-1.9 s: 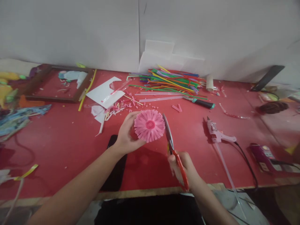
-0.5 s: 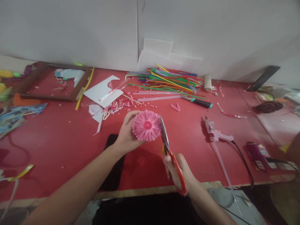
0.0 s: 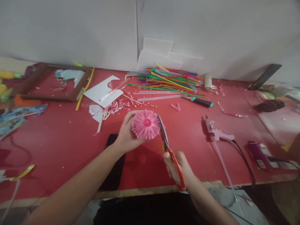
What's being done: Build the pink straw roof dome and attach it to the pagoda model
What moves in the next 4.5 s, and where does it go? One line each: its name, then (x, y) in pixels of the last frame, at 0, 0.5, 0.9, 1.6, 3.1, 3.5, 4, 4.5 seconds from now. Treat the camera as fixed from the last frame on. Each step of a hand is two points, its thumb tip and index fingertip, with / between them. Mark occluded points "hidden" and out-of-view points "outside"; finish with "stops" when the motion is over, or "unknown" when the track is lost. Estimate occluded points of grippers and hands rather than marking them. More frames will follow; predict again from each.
pink straw pagoda model: (146, 125) (146, 125) (147, 127) (148, 127) (150, 129) (148, 128) (148, 129) (150, 128)
left hand: (152, 137)/(146, 117) (150, 136)/(145, 118) (148, 138)/(147, 117) (150, 136)/(147, 120) (152, 145)/(151, 120) (152, 140)/(146, 120) (150, 140)/(147, 120) (147, 137)/(148, 120)
right hand: (163, 152)/(169, 168) (170, 149)/(172, 168) (171, 149)/(172, 166) (168, 151)/(171, 166) (170, 153)/(175, 170) (168, 153)/(175, 170) (171, 152)/(170, 167) (170, 153)/(174, 171)

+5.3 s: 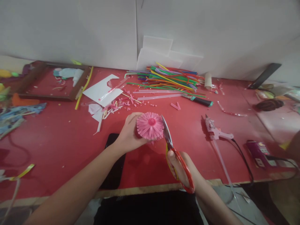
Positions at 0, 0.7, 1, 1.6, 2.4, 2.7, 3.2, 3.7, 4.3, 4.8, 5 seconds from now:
left hand: (155, 140)/(147, 120) (150, 136)/(147, 118) (149, 138)/(148, 119) (148, 138)/(148, 120) (145, 137)/(148, 121) (145, 136)/(150, 120) (146, 136)/(149, 118) (145, 137)/(151, 119) (150, 141)/(151, 117) (155, 145)/(150, 121) (154, 147)/(150, 122)

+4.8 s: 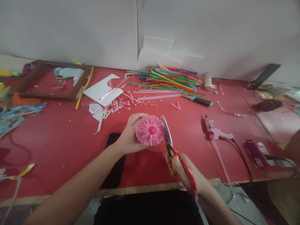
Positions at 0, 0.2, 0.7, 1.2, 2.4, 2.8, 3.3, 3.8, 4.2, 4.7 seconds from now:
left hand: (155, 144)/(150, 121) (155, 146)/(151, 121) (155, 146)/(151, 121) (155, 146)/(150, 121) (151, 141)/(149, 123) (151, 141)/(150, 123) (150, 141)/(149, 125) (148, 138)/(150, 123) (147, 137)/(146, 119) (150, 134)/(149, 125)
right hand: (172, 156)/(168, 165) (173, 158)/(168, 166) (174, 158)/(169, 166) (171, 157)/(171, 169) (173, 153)/(171, 166) (172, 152)/(174, 167) (172, 153)/(179, 168) (173, 152)/(178, 168) (174, 150)/(175, 166) (171, 149)/(176, 165)

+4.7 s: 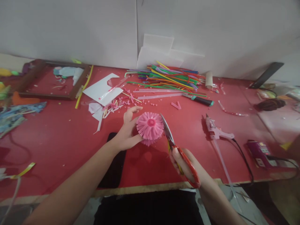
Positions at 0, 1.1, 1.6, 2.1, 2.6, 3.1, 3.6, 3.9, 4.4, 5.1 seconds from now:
pink straw pagoda model: (150, 128) (151, 126) (149, 125) (149, 125) (150, 128) (149, 127) (142, 118) (137, 112) (125, 109) (112, 106)
red and yellow scissors: (173, 146) (175, 145) (173, 146) (172, 147) (190, 138) (195, 141) (199, 140) (201, 139) (199, 136) (199, 136)
small pink straw clippings: hidden hidden hidden hidden hidden (165, 127) (165, 127) (165, 127) (165, 127) (149, 102)
left hand: (150, 134)/(149, 125) (150, 138)/(150, 121) (152, 138)/(148, 120) (151, 137)/(147, 120) (151, 140)/(149, 121) (151, 138)/(148, 120) (147, 130)/(140, 109) (143, 120)/(130, 103) (132, 113)/(123, 106) (118, 107)/(108, 102)
right hand: (171, 149)/(176, 165) (172, 148)/(177, 164) (169, 149)/(177, 165) (166, 149)/(175, 165) (181, 141)/(192, 153) (192, 147)/(200, 152) (200, 149)/(204, 144) (196, 146)/(205, 134) (167, 122)/(177, 114) (149, 105)/(159, 97)

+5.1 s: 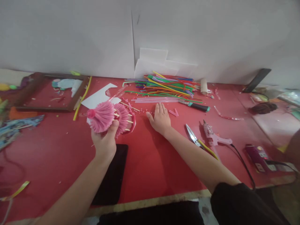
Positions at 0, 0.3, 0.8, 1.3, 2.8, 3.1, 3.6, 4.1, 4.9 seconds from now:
pink straw pagoda model: (111, 118) (103, 116) (98, 117) (96, 117) (155, 130) (156, 130) (156, 130) (156, 130) (155, 146)
small pink straw clippings: (147, 112) (140, 112) (132, 111) (127, 115) stops
left hand: (117, 119)/(107, 114) (111, 117)/(101, 112) (105, 118)/(93, 116) (106, 117)/(95, 113) (162, 141)/(155, 123) (164, 152)/(147, 111) (162, 141)/(155, 116) (163, 142)/(154, 115) (158, 137)/(158, 119)
right hand: (148, 113)/(157, 104) (136, 117)/(146, 107) (129, 116)/(132, 103) (135, 163)/(149, 131) (157, 132)/(155, 122) (158, 132)/(155, 122) (160, 125)/(156, 124) (160, 125)/(156, 123) (166, 132)/(165, 131)

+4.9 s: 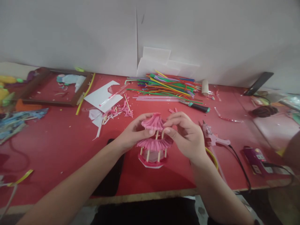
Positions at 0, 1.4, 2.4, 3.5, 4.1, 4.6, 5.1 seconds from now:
pink straw pagoda model: (153, 141) (150, 138) (151, 139) (153, 138) (152, 136) (151, 136) (156, 128)
red and yellow scissors: (207, 153) (207, 153) (207, 153) (207, 153) (196, 143) (191, 118) (188, 115)
left hand: (157, 132)/(157, 116) (154, 122)/(148, 127) (156, 124)/(151, 127) (154, 141)/(157, 121) (155, 150)/(145, 115) (153, 127)/(147, 116) (152, 146)/(149, 110)
right hand: (164, 128)/(163, 127) (162, 126)/(166, 134) (157, 124)/(163, 131) (157, 139)/(152, 122) (199, 156)/(200, 152) (190, 126)/(193, 121) (188, 121)/(188, 119)

